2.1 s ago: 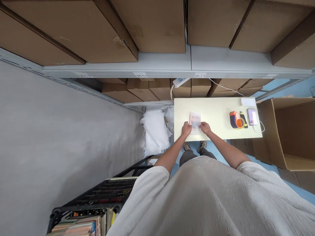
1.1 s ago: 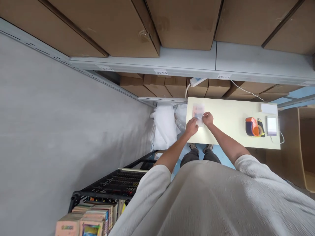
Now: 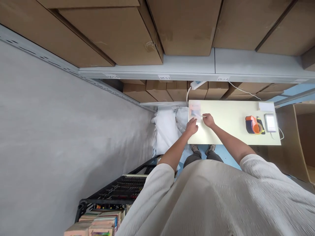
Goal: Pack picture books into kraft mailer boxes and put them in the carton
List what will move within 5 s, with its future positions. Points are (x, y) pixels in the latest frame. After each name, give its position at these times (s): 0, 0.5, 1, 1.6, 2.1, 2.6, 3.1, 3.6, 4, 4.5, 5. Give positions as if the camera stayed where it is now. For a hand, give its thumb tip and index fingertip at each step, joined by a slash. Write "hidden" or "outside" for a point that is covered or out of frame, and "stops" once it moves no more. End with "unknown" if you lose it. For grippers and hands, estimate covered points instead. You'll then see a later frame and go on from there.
left hand: (196, 126)/(197, 119) (203, 130)/(204, 123) (212, 137)/(208, 129) (211, 155)/(204, 148) (201, 178)/(195, 170) (203, 170)/(198, 161) outside/(167, 235) outside outside outside outside
right hand: (204, 118)/(202, 115) (217, 125)/(213, 124) (222, 129)/(219, 128) (217, 143)/(213, 143) (204, 157)/(200, 156) (215, 142)/(211, 140) (172, 211)/(168, 208) outside outside outside outside

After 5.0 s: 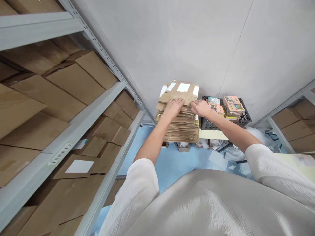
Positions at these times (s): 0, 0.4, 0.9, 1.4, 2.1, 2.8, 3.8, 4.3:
kraft mailer box with white labels: (181, 94) (192, 90) (257, 111) outside outside (307, 191) (295, 187) (294, 188)
left hand: (181, 106)/(186, 101) (198, 100)/(203, 93) (267, 123)/(275, 120) outside (309, 173)/(313, 183) (298, 172)/(303, 178) (292, 177)/(294, 176) (293, 175)/(293, 170)
right hand: (191, 107)/(190, 106) (205, 102)/(202, 93) (271, 129)/(271, 119) outside (313, 186)/(312, 181) (291, 175)/(293, 177) (311, 202)/(314, 204) outside

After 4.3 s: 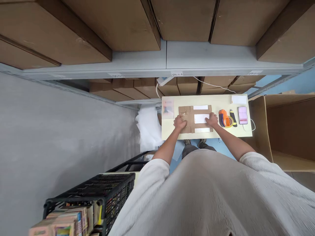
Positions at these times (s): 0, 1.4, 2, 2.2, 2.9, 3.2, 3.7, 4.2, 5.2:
left hand: (186, 121)/(181, 115) (181, 104)/(183, 108) (183, 103)/(188, 106) (185, 104)/(187, 105) (189, 105)/(188, 105) (187, 109)/(189, 111) (190, 118)/(188, 108) (192, 122)/(194, 114) (198, 124)/(200, 119)
right hand: (206, 118)/(209, 114) (209, 112)/(208, 110) (215, 104)/(210, 106) (216, 105)/(214, 107) (209, 119)/(211, 103) (210, 113)/(207, 109) (207, 120)/(208, 108) (208, 122)/(207, 112) (219, 121)/(221, 120)

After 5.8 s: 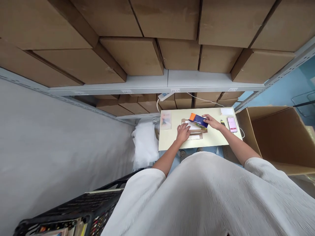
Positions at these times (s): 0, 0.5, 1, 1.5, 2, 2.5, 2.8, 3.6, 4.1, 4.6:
orange and blue tape dispenser: (199, 120) (199, 119) (200, 119) (201, 120) (191, 122) (191, 123) (193, 123) (193, 122) (194, 122) (196, 122)
left hand: (190, 131)/(192, 127) (188, 131)/(191, 127) (187, 126)/(189, 124) (194, 120)/(189, 117) (184, 122)/(177, 119) (178, 123)/(170, 120) (174, 124)/(167, 122) (182, 127)/(178, 125) (188, 129)/(187, 117) (188, 132)/(188, 118)
right hand: (203, 119)/(201, 118) (200, 126)/(207, 119) (203, 126)/(207, 120) (205, 126)/(207, 120) (201, 128)/(199, 122) (202, 128)/(199, 122) (204, 127)/(201, 122) stops

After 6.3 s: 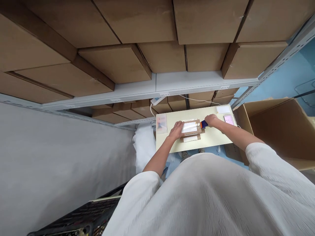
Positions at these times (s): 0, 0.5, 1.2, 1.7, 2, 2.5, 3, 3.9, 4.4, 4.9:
kraft mailer box with white labels: (191, 129) (191, 129) (191, 130) (191, 130) (191, 129) (191, 129) (188, 127) (187, 129) (186, 123) (186, 126)
orange and blue tape dispenser: (204, 124) (203, 124) (204, 124) (211, 125) (212, 124) stops
left hand: (185, 135)/(185, 122) (185, 135)/(185, 121) (185, 135)/(185, 123) (184, 135)/(184, 123) (184, 135)/(183, 123) (185, 135)/(181, 123) (181, 124)/(175, 119) (178, 125)/(173, 122) (173, 121)/(170, 119) (177, 128)/(176, 122)
right hand: (207, 128)/(206, 123) (209, 128)/(207, 123) (205, 132)/(202, 125) (209, 127)/(215, 128) (212, 128)/(214, 126) (211, 129)/(212, 127) (196, 119)/(199, 118) (197, 121)/(198, 120) (201, 115)/(200, 116) (199, 123)/(198, 117)

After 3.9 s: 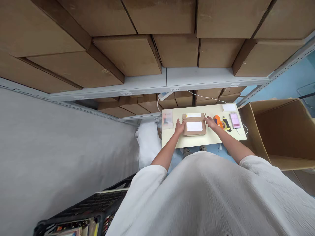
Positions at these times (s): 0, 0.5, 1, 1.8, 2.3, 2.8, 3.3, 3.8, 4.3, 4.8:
bubble-wrapped pink picture book: (168, 120) (168, 120) (168, 120) (168, 120) (168, 120) (168, 121) (169, 120) (163, 113) (191, 120) (192, 123)
left hand: (184, 121)/(179, 118) (181, 116)/(177, 115) (185, 123)/(183, 117) (184, 135)/(183, 124) (172, 123)/(171, 120) (166, 122)/(163, 122) (168, 123)/(164, 121) (162, 117)/(157, 115) (183, 121)/(184, 118) (179, 121)/(181, 117)
right hand: (204, 118)/(204, 116) (209, 112)/(207, 112) (207, 119)/(206, 114) (199, 131)/(196, 116) (199, 130)/(197, 114) (199, 130)/(197, 115) (200, 130)/(197, 114) (199, 130)/(197, 115) (200, 130)/(201, 112) (202, 126)/(205, 113)

